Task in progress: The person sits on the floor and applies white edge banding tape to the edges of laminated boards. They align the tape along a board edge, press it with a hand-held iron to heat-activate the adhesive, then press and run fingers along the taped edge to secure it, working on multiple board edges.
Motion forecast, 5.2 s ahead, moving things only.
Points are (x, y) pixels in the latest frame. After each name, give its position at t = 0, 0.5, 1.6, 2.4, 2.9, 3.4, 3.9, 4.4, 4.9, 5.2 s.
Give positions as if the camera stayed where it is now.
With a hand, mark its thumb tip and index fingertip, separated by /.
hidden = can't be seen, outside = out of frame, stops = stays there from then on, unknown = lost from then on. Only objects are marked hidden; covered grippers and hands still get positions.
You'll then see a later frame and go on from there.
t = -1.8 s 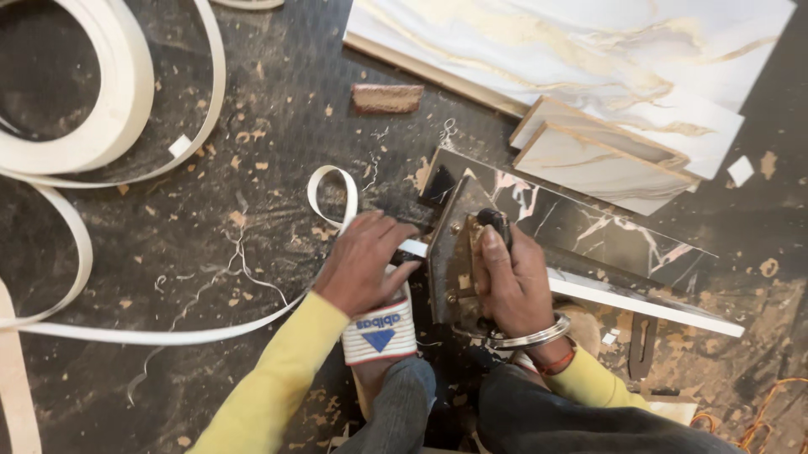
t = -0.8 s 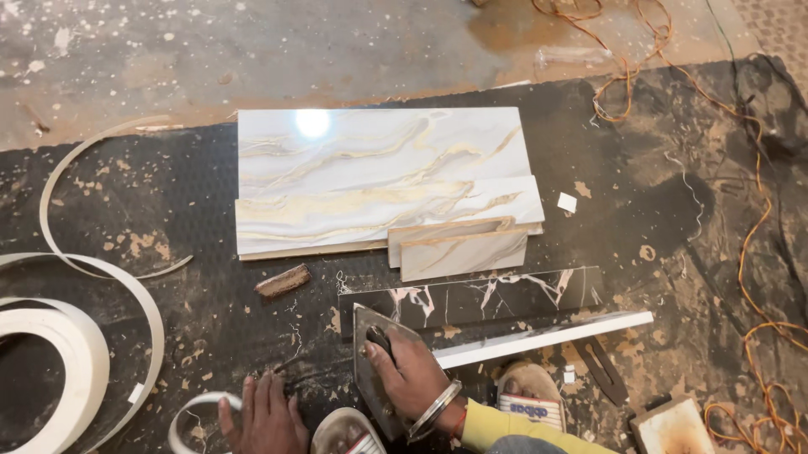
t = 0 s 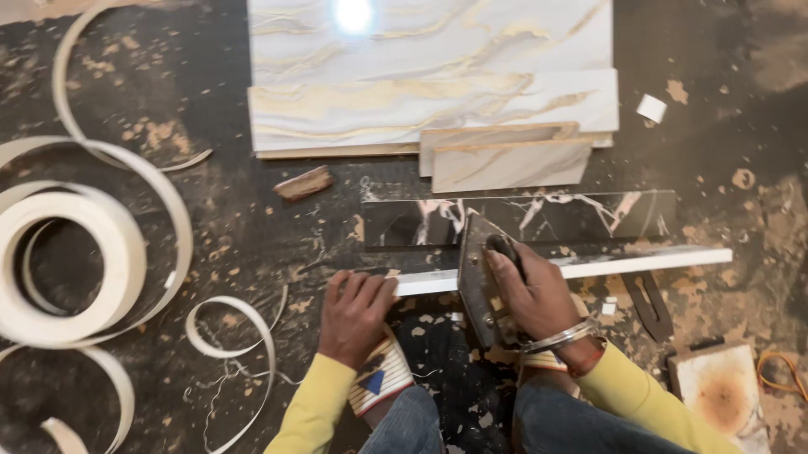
metal clothes iron with black handle: (490, 277) (734, 363) (750, 375) stops
long black marble-patterned board: (549, 267) (513, 277) (562, 272) (551, 276) (528, 279) (524, 281) (518, 284) (507, 283) (500, 274) (496, 274)
left hand: (395, 297)/(392, 280) (371, 312)/(366, 285) (425, 302)/(426, 285) (418, 294)/(416, 257) (475, 309)/(461, 257) (466, 310)/(443, 263) (421, 316)/(375, 282) (480, 278)/(443, 257) (489, 263)/(456, 250) (406, 269)/(372, 257)
right hand: (499, 256)/(495, 258) (759, 358)/(742, 366) (457, 305)/(452, 276) (521, 300)/(534, 266) (516, 293)/(525, 251) (521, 298)/(527, 265) (516, 298)/(526, 268) (505, 294)/(513, 264) (504, 283)/(513, 255) (499, 286)/(510, 259)

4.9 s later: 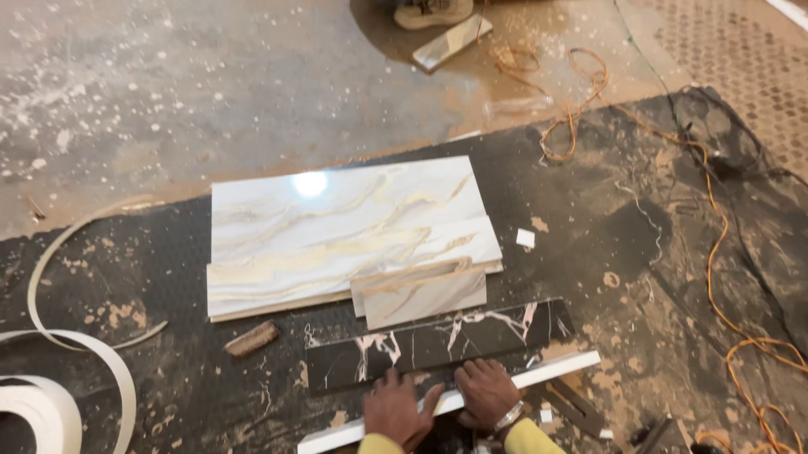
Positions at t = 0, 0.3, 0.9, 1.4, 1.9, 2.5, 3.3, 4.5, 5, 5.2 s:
left hand: (437, 390)/(408, 382) (360, 411)/(327, 406) (376, 426)/(346, 392) (481, 402)/(440, 372) (371, 415)/(330, 397) (340, 395)/(327, 400) (443, 381)/(416, 384) (454, 375)/(431, 387) (367, 398)/(329, 402) (332, 387)/(311, 410)
right hand: (455, 409)/(457, 377) (454, 413)/(457, 382) (452, 421)/(457, 389) (457, 408)/(463, 380) (459, 412)/(463, 384) (445, 419)/(452, 390) (455, 413)/(457, 381) (450, 412)/(452, 384) (443, 419)/(452, 389) (439, 417)/(445, 383)

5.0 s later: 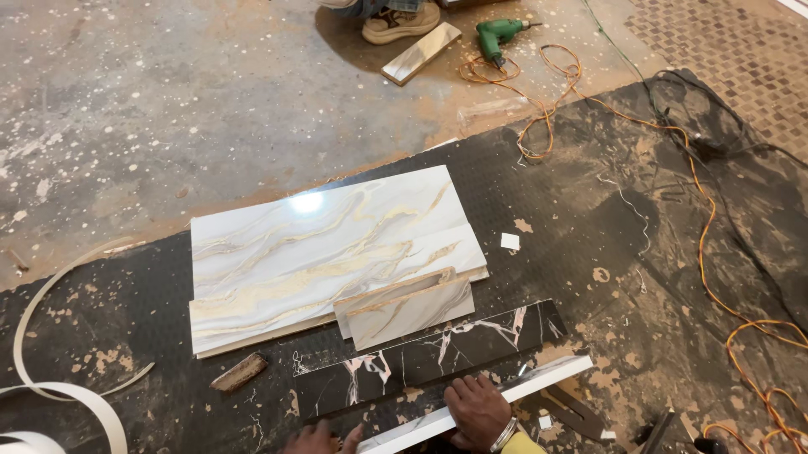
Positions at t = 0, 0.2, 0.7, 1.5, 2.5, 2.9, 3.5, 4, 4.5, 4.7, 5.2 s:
long black marble-patterned board: (448, 416) (443, 417) (384, 414) (335, 453) (337, 432) (331, 399) (344, 433) (348, 427) (333, 400) (316, 387) (314, 400)
flat dark slotted metal blade: (574, 412) (574, 412) (574, 412) (553, 416) (558, 360) (524, 331) (535, 380) (582, 358) (464, 340) (388, 322) (277, 317)
left hand: (367, 418)/(331, 425) (330, 411)/(313, 435) (242, 453)/(225, 434) outside outside (175, 414)/(185, 400) outside/(181, 453) outside/(195, 440) (200, 428)/(200, 406) (215, 407)/(212, 394) (245, 405)/(244, 388)
right hand: (446, 432)/(452, 400) (442, 430)/(444, 395) (399, 437)/(411, 397) (539, 405)/(558, 395) (513, 378)/(507, 361) (469, 372)/(466, 361) (530, 377)/(528, 362) (520, 376)/(518, 362) (414, 374)/(410, 366) (340, 358)/(335, 351) (233, 362)/(219, 358)

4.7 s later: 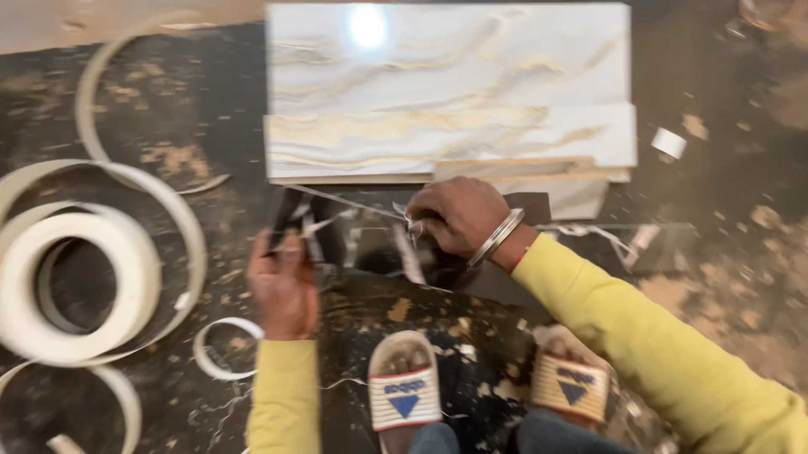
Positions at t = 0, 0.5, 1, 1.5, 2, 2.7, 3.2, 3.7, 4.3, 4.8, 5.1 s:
long black marble-patterned board: (391, 246) (375, 268) (435, 277) (451, 296) (461, 303) (463, 303) (455, 305) (457, 298) (537, 250) (544, 250) (544, 250)
small white marble-patterned board: (555, 193) (555, 193) (555, 193) (555, 193) (555, 193) (555, 193) (555, 193) (555, 193) (555, 193) (527, 198) (541, 212)
flat dark slotted metal blade: (520, 208) (424, 167) (599, 277) (635, 309) (660, 372) stops
left hand: (290, 238)/(286, 223) (323, 246)/(321, 227) (309, 274)/(307, 263) (294, 303)/(290, 286) (289, 315)/(281, 287) (291, 316)/(281, 282) (282, 320)/(275, 287) (285, 308)/(281, 286) (351, 273)/(338, 264) (435, 226)/(407, 189) (449, 229)/(426, 195)
right hand: (421, 223)/(416, 215) (318, 199)/(302, 191) (593, 245)/(595, 235) (611, 300)/(638, 267) (563, 302)/(579, 280) (494, 294)/(512, 284) (574, 292)/(576, 283) (614, 286)/(607, 271) (679, 225)/(714, 197) (559, 199)/(592, 165) (571, 219)/(589, 190)

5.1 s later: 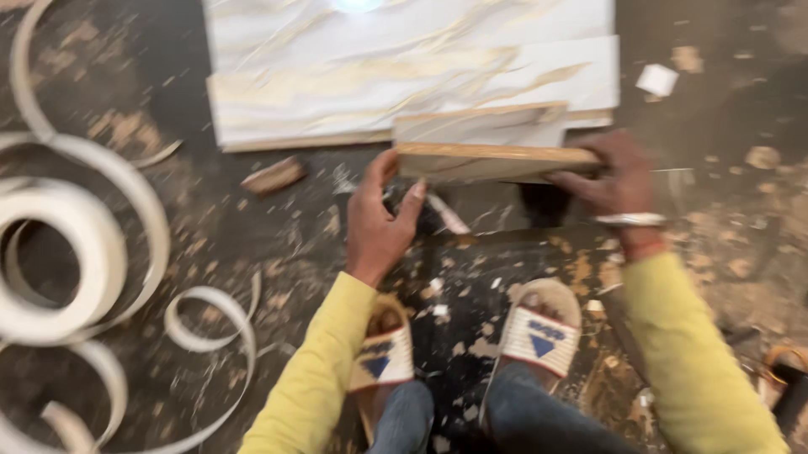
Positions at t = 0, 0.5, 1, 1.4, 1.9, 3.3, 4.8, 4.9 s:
metal clothes iron with black handle: (776, 385) (776, 385) (776, 385) (776, 385) (776, 385) (776, 385) (655, 257) (646, 252)
small white marble-patterned board: (496, 164) (481, 290) (499, 255) (484, 257) (486, 249) stops
white edge banding tape: (208, 314) (203, 337) (243, 224) (314, 230) (304, 268) (327, 236) (332, 227) (331, 227)
left hand: (418, 188)/(394, 154) (252, 316)/(243, 307) (442, 272)/(439, 250) (454, 274)/(456, 248) (388, 292)/(381, 258) (511, 273)/(513, 241) (516, 265)/(531, 249) (518, 266)/(532, 250)
right hand: (551, 172)/(569, 139) (562, 299)/(558, 271) (508, 265)/(512, 241) (488, 270)/(483, 244) (534, 256)/(533, 240) (560, 262)/(565, 236) (673, 243)/(646, 249) (662, 236)/(636, 246)

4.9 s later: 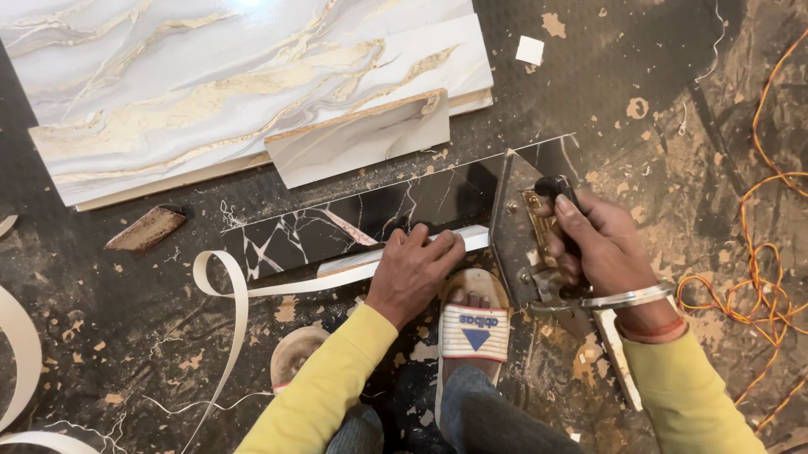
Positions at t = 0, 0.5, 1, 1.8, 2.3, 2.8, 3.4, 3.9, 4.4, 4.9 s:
metal clothes iron with black handle: (533, 236) (513, 232) (472, 240) (392, 260) (360, 268) (318, 271) (323, 273) (331, 271) (336, 268) (362, 267)
small white marble-patterned board: (404, 252) (406, 254) (407, 253) (400, 254) (411, 252) (458, 238) (442, 242) (451, 239) (437, 244) (399, 250)
white edge banding tape: (221, 274) (222, 275) (222, 276) (226, 261) (239, 269) (233, 285) (194, 285) (205, 284) (183, 345) (179, 357)
left hand: (444, 258)/(454, 240) (442, 254)/(449, 236) (390, 276)/(382, 254) (349, 280)/(350, 255) (347, 283)/(335, 266) (350, 279)/(341, 261) (317, 300)/(309, 262) (318, 273)/(320, 274) (313, 304)/(289, 283) (351, 281)/(336, 260)
right hand: (563, 203)/(544, 217) (530, 204)/(532, 223) (486, 215)/(492, 223) (403, 244)/(409, 234) (374, 254)/(388, 245) (341, 260)/(354, 243) (339, 261)/(355, 242) (344, 258)/(362, 243) (351, 254)/(361, 239) (368, 248)/(383, 233)

